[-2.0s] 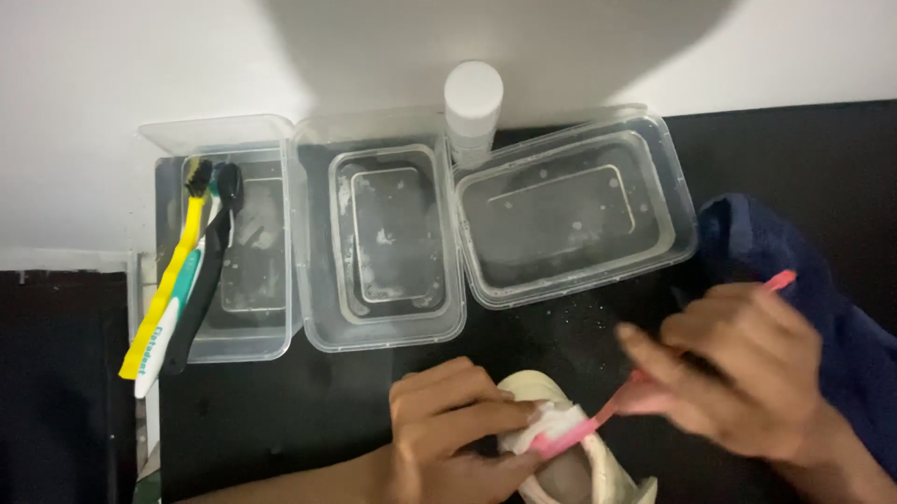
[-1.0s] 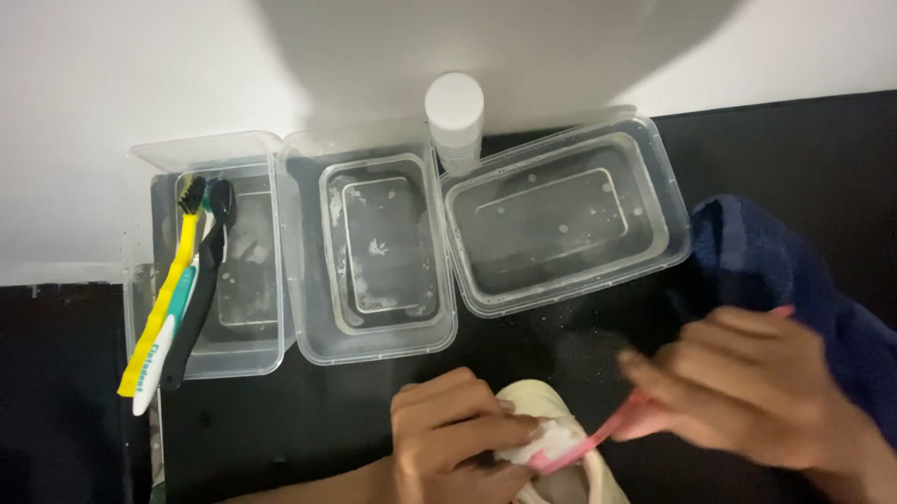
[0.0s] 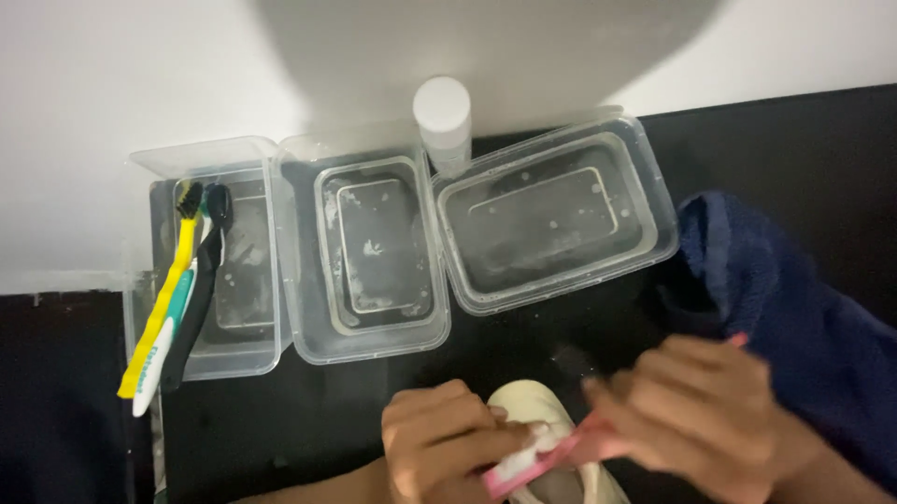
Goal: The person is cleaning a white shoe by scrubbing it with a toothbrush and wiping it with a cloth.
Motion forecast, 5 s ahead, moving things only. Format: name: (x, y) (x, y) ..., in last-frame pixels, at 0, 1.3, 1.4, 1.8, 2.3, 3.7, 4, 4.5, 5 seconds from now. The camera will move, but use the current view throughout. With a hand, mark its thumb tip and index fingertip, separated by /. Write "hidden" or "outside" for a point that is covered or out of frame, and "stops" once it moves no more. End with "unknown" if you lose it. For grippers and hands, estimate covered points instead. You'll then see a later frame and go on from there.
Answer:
pink toothbrush: (605, 423) (637, 408) (639, 411) (637, 408) (647, 401) (622, 400) (619, 406) (611, 405) (595, 391)
white shoe: (554, 459) (558, 468) (559, 466) (577, 459) (574, 457) (571, 459) (570, 464) (566, 461) (569, 453)
left hand: (542, 432)/(534, 435) (532, 456)/(564, 425) (545, 440)/(565, 416) (561, 426)/(536, 412) (519, 415)/(530, 423) (541, 430)/(550, 415) (530, 441)/(546, 422) (544, 451)/(542, 422) (532, 414)/(533, 408)
right hand: (577, 443)/(591, 397) (583, 433)/(617, 378) (585, 436)/(615, 379) (593, 426)/(603, 367) (595, 425)/(622, 361) (566, 423)/(615, 379) (571, 440)/(602, 374) (566, 441)/(587, 368) (555, 426)/(578, 357)

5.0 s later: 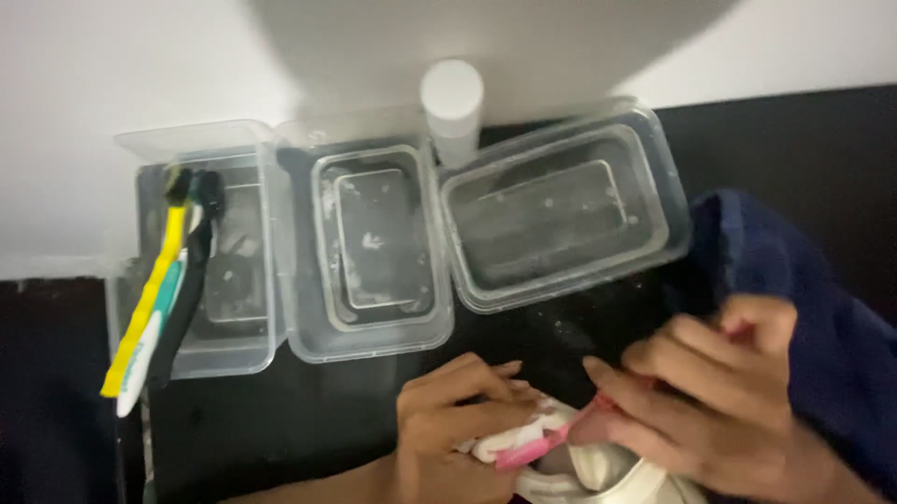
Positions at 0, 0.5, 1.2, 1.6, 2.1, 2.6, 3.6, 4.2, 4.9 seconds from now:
pink toothbrush: (617, 399) (676, 401) (689, 408) (701, 434) (691, 428) (722, 352) (688, 474) (677, 459) (689, 487)
white shoe: (589, 462) (602, 466) (594, 468) (592, 468) (590, 465) (595, 465) (553, 488) stops
left hand: (549, 420)/(551, 415) (531, 419)/(543, 408) (543, 418)/(564, 403) (552, 421)/(565, 403) (550, 418)/(564, 402) (557, 420)/(567, 408) (527, 474)/(571, 466) (534, 473)/(570, 470) (524, 469)/(571, 463)
right hand: (574, 433)/(600, 363) (693, 406)/(642, 404) (605, 457)/(641, 378) (606, 448)/(654, 394) (608, 454)/(661, 395) (650, 392)/(652, 349) (640, 477)/(631, 439) (624, 466)/(629, 422) (647, 473)/(649, 445)

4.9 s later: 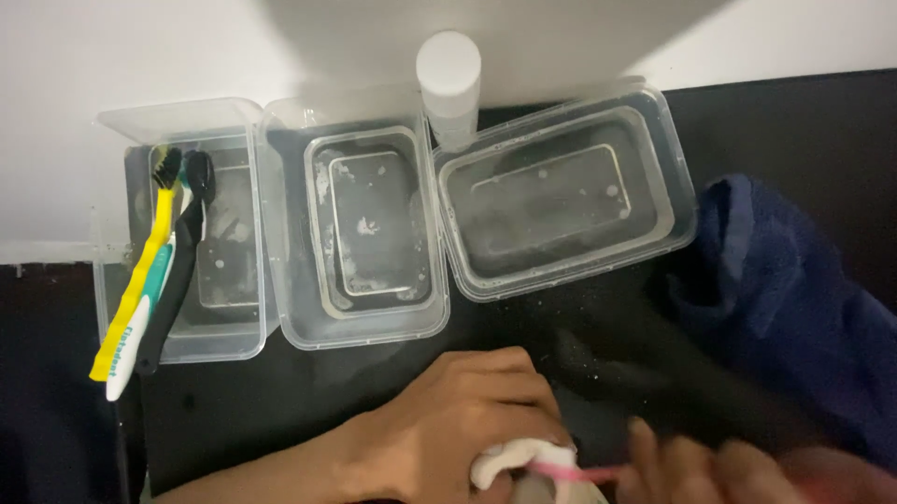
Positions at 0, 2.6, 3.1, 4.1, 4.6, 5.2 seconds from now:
pink toothbrush: (687, 477) (685, 462) (663, 456) hidden hidden (682, 471)
left hand: (520, 461)/(568, 455) (514, 460)/(560, 465) (528, 470)/(562, 464) (540, 471)/(564, 463) (534, 462)/(568, 467) (522, 465)/(556, 465)
right hand: (645, 463)/(647, 435) (671, 439)/(660, 428) (672, 436)/(652, 427) unknown

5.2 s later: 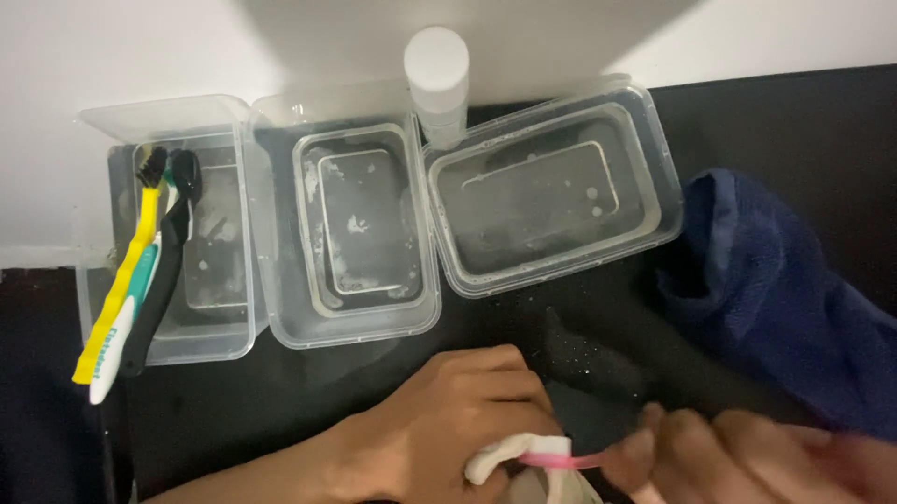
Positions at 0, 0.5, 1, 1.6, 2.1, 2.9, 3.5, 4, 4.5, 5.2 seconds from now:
pink toothbrush: (680, 456) (689, 464) (674, 449) (680, 397) (685, 423) (706, 443) (824, 274) (722, 494) (592, 421) (599, 462)
dark blue towel: (785, 298) (785, 298) (785, 298) (785, 298) (785, 298) (785, 298) (795, 321) (604, 442) (692, 431) (682, 428)
left hand: (522, 453)/(555, 452) (538, 456)/(562, 456) (523, 454)/(557, 452) (537, 454)/(561, 448) (519, 455)/(564, 448) (535, 457)/(560, 452) (528, 453)/(568, 452) (547, 451)/(522, 443) outside/(511, 461) (531, 467)/(509, 457)
right hand: (662, 417)/(672, 466) (663, 413)/(685, 447) (679, 430)/(672, 430) (654, 351)/(689, 418) (641, 369)/(697, 457) (667, 412)/(690, 451) (729, 293)/(757, 210) outside/(575, 481) (536, 469)/(539, 393) (530, 472)/(528, 397)

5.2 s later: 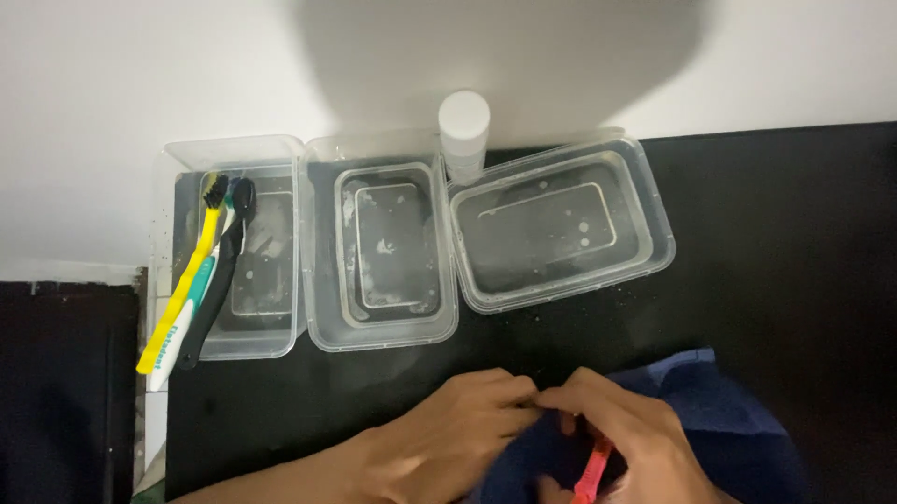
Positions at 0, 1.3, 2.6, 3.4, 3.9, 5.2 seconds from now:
pink toothbrush: (596, 465) (865, 399) (679, 468) (673, 473) (669, 476) (582, 453)
white shoe: hidden (555, 456) (563, 486) (547, 471) hidden hidden
dark blue towel: (666, 427) (757, 352) (649, 393) (810, 406) (637, 380) (664, 376)
left hand: (535, 463)/(514, 460) (533, 455)/(574, 351) (534, 478)/(539, 331) (555, 446)/(566, 406) (551, 465)/(549, 396) (569, 460)/(593, 363)
right hand: (533, 473)/(532, 405) (812, 441)/(797, 422) (607, 455)/(603, 347) (740, 381)/(741, 351) (552, 447)/(579, 420) (561, 468)/(528, 340)

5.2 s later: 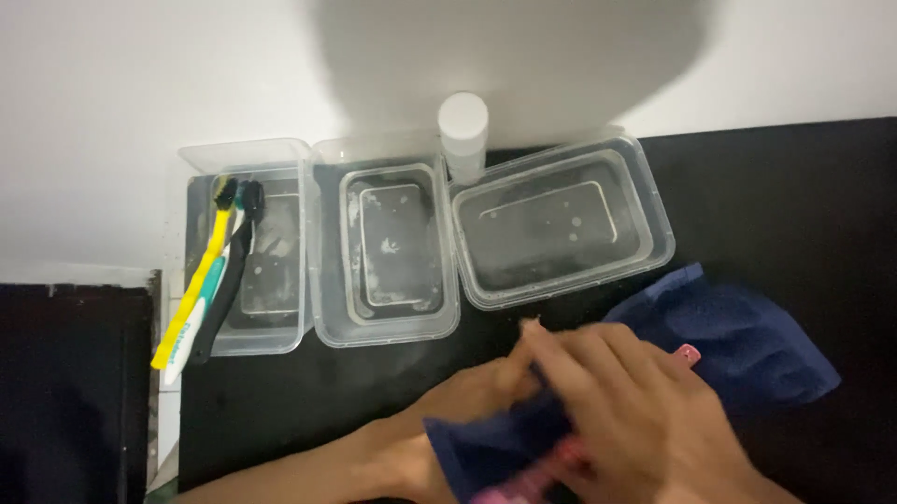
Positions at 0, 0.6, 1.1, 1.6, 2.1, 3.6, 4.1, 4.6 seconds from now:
pink toothbrush: (582, 444) (589, 451) (644, 463) (649, 478) (579, 421) (706, 367) (287, 286) (342, 278)
white shoe: hidden hidden (532, 473) (528, 470) (525, 467) (576, 457) hidden hidden
dark blue towel: (659, 364) (636, 372) (666, 365) (661, 360) (689, 341) (708, 311) stops
left hand: (568, 448)/(592, 354) outside/(521, 316) outside/(529, 310) (542, 503)/(519, 325) (557, 468)/(539, 331) (621, 459)/(680, 443) unknown
right hand: (562, 459)/(528, 333) (530, 486)/(528, 393) (623, 442)/(591, 374) (588, 445)/(562, 393) (559, 443)/(562, 382) (651, 310)/(690, 388) (278, 294)/(301, 308) (424, 293)/(333, 272)

